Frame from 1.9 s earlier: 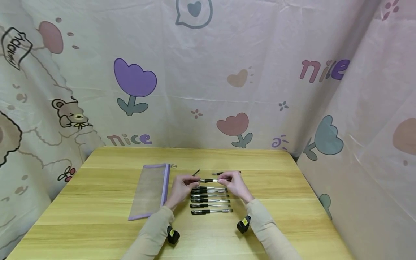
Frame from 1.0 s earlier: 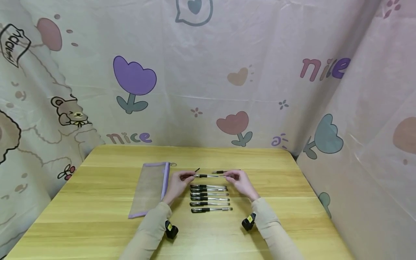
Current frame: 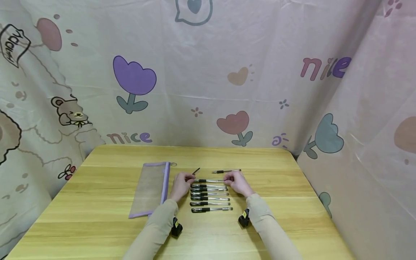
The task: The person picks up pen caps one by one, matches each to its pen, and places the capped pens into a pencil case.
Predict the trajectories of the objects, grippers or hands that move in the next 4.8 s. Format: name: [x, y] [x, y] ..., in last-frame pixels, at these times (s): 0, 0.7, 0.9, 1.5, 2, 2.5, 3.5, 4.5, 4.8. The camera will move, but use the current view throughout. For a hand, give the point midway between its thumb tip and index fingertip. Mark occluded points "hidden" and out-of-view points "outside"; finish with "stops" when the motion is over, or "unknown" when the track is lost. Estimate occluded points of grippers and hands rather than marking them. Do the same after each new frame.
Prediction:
left hand: [189, 180] [188, 179] [186, 176] [185, 174] [184, 175] [183, 175] [182, 175] [187, 171] [190, 170]
right hand: [220, 184] [221, 181] [226, 176] [231, 170] [230, 170] [229, 171] [229, 174] [229, 176] [229, 178]

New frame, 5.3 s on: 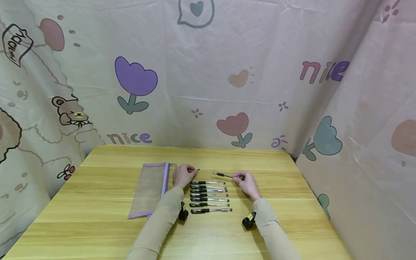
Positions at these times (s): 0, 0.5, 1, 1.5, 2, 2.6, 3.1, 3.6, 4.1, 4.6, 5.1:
black gel pen: [228, 176] [227, 176] [227, 175] [226, 176] [225, 175] [222, 175] [219, 175] [218, 175] [216, 176] stops
right hand: [230, 180] [229, 180] [228, 179] [228, 179] [227, 178] [224, 178] [221, 177] [219, 178] [218, 178] stops

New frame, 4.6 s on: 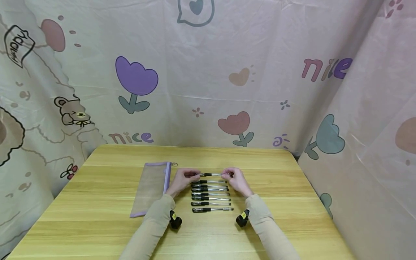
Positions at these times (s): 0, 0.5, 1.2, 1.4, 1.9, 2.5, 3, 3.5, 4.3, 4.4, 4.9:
purple-trimmed mesh pencil case: [151, 189] [151, 189] [151, 189] [151, 189] [151, 189] [151, 189] [151, 189] [151, 189] [153, 188] [153, 188] [159, 185]
left hand: [195, 176] [195, 177] [192, 174] [191, 174] [191, 176] [190, 175] [170, 181] [159, 196] [159, 206] [159, 206] [162, 202]
right hand: [217, 177] [216, 176] [219, 174] [220, 175] [219, 178] [220, 178] [224, 180] [226, 185] [228, 189] stops

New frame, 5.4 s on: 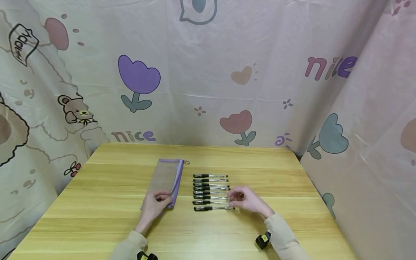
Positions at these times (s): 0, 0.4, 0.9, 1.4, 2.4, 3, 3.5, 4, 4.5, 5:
black gel pen: [214, 208] [214, 208] [214, 208] [214, 208] [214, 208] [214, 205] [215, 199] [211, 190] [204, 182] [196, 181]
right hand: [225, 205] [223, 211] [220, 212] [217, 213] [217, 212] [217, 210] [216, 205] [210, 198] [202, 192] [191, 187]

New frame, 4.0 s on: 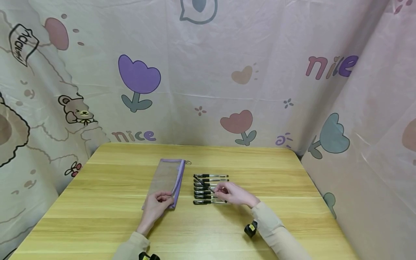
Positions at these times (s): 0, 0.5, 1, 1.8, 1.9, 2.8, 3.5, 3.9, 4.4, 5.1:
black gel pen: [211, 190] [205, 182] [196, 181] [179, 179] [177, 179] [164, 182] stops
right hand: [210, 198] [203, 192] [191, 187] [171, 189] [170, 189] [178, 189] [213, 203] [215, 204] stops

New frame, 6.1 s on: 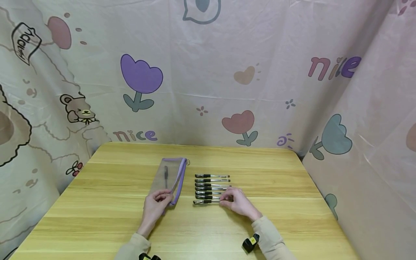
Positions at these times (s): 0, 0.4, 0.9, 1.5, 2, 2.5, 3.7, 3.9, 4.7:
black gel pen: [213, 201] [211, 198] [207, 192] [202, 184] [195, 180] [187, 177] [168, 180] stops
right hand: [215, 206] [214, 204] [208, 201] [200, 194] [190, 188] [181, 183] [174, 183] [181, 186] [216, 201]

